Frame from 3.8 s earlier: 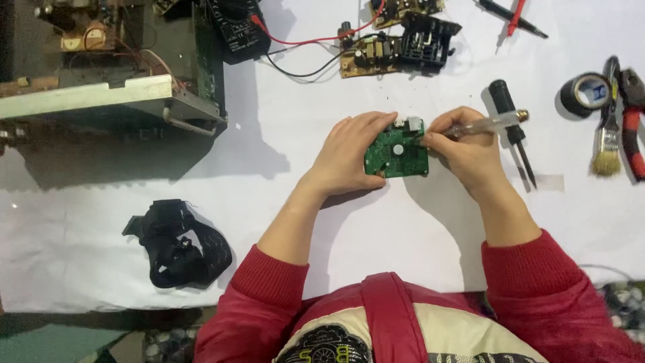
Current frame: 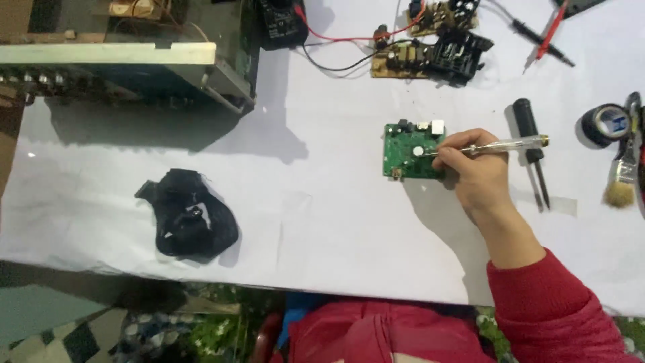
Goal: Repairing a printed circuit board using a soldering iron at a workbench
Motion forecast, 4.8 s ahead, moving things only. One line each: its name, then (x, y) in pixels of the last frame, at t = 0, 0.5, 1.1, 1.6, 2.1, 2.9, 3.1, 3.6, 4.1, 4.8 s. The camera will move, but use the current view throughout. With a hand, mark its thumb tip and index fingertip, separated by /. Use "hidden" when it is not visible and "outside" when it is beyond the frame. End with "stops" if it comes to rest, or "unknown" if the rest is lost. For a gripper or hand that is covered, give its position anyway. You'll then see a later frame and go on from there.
clear-handled tester screwdriver: (489, 148) (497, 139) (490, 145) (490, 138) (477, 150) (481, 143) (484, 141) (484, 133) (461, 135) (467, 131)
right hand: (439, 149)/(452, 141) (442, 139)/(457, 132) (438, 143)/(447, 143) (439, 135)/(448, 136) (426, 149)/(435, 150) (434, 140)/(441, 137) (438, 138)/(446, 135) (429, 137)/(442, 133) (417, 134)/(427, 130) (420, 132)/(431, 129)

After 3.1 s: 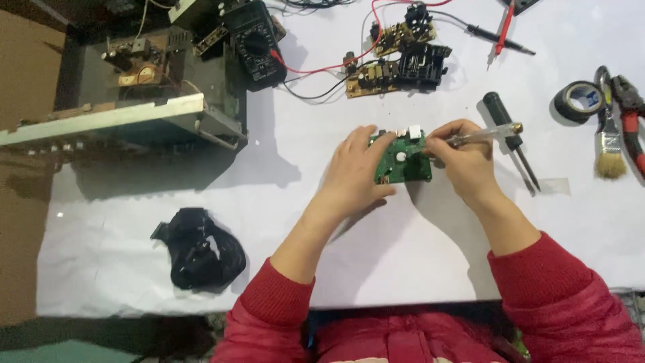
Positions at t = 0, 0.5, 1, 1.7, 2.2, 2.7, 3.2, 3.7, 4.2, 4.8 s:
clear-handled tester screwdriver: (470, 139) (467, 131) (447, 137) (452, 132) (452, 132) (439, 147) (439, 146) (449, 145) (452, 144) (460, 139)
left hand: (397, 194)/(398, 140) (398, 194)/(393, 126) (395, 196)/(392, 123) (395, 196)/(394, 127) stops
right hand: (425, 144)/(432, 140) (417, 145)/(428, 138) (406, 144)/(415, 139) (408, 142)/(419, 137) (417, 139)/(425, 136) (427, 137)/(428, 143) (424, 138)/(427, 148) (436, 133)/(435, 145) (440, 129)/(438, 141) (450, 125)/(448, 135)

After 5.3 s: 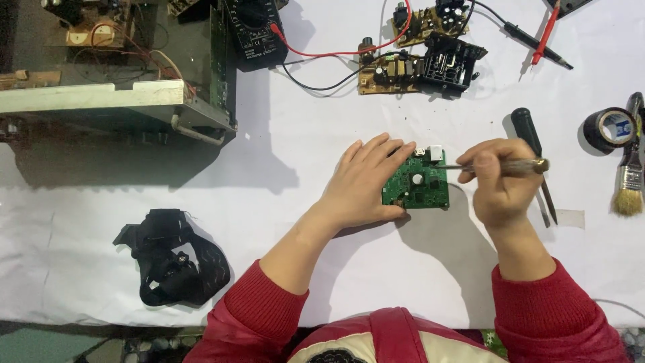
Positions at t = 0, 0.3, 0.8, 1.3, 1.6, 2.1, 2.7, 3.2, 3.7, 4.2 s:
clear-handled tester screwdriver: (493, 166) (494, 165) (491, 161) (486, 165) (471, 154) (474, 142) (473, 142) (471, 143) (467, 146) (465, 147)
left hand: (402, 215)/(411, 146) (404, 215)/(412, 147) (406, 216)/(412, 146) (396, 204)/(409, 144) (396, 208)/(411, 143) stops
right hand: (480, 150)/(477, 158) (481, 147)/(475, 158) (479, 145)/(473, 154) (466, 152)/(468, 156) (442, 163)/(446, 156) (439, 154)/(449, 150) (438, 153)/(448, 151) (441, 154)/(448, 150) (435, 162)/(443, 159) (438, 162)/(444, 158)

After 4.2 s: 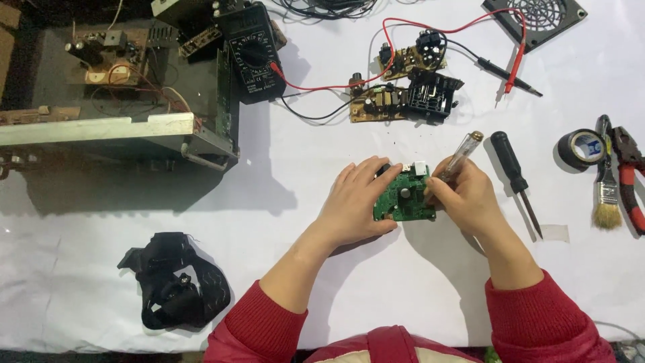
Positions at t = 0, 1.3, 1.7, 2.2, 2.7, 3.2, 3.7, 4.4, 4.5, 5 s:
clear-handled tester screwdriver: (451, 167) (449, 168) (445, 172) (440, 179) (443, 178) stops
right hand: (428, 182)/(434, 178) (424, 184)/(427, 182) (419, 187)/(425, 182) (413, 186)/(422, 183) (409, 187)/(422, 184) (410, 187)/(425, 176) (406, 184)/(421, 178) stops

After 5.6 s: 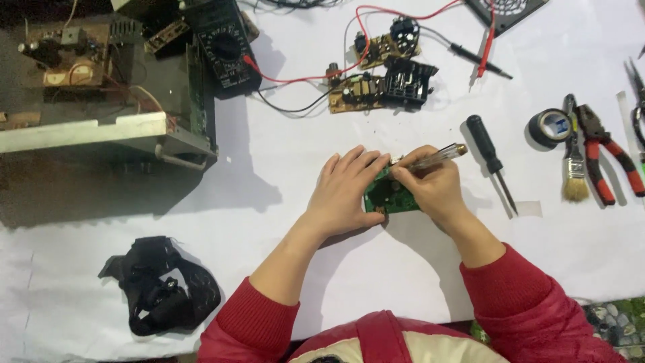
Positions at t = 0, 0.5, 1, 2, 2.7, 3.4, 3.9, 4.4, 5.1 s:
clear-handled tester screwdriver: (423, 163) (430, 159) (431, 162) (439, 161) (437, 160) (439, 159) (444, 159) (440, 160) (449, 156)
right hand: (393, 168)/(402, 164) (399, 165)/(411, 161) (398, 165)/(411, 163) (401, 163)/(412, 164) (402, 163)/(413, 163) (403, 158)/(415, 157) (408, 153)/(420, 153) (402, 155)/(415, 154) (415, 150)/(429, 150)

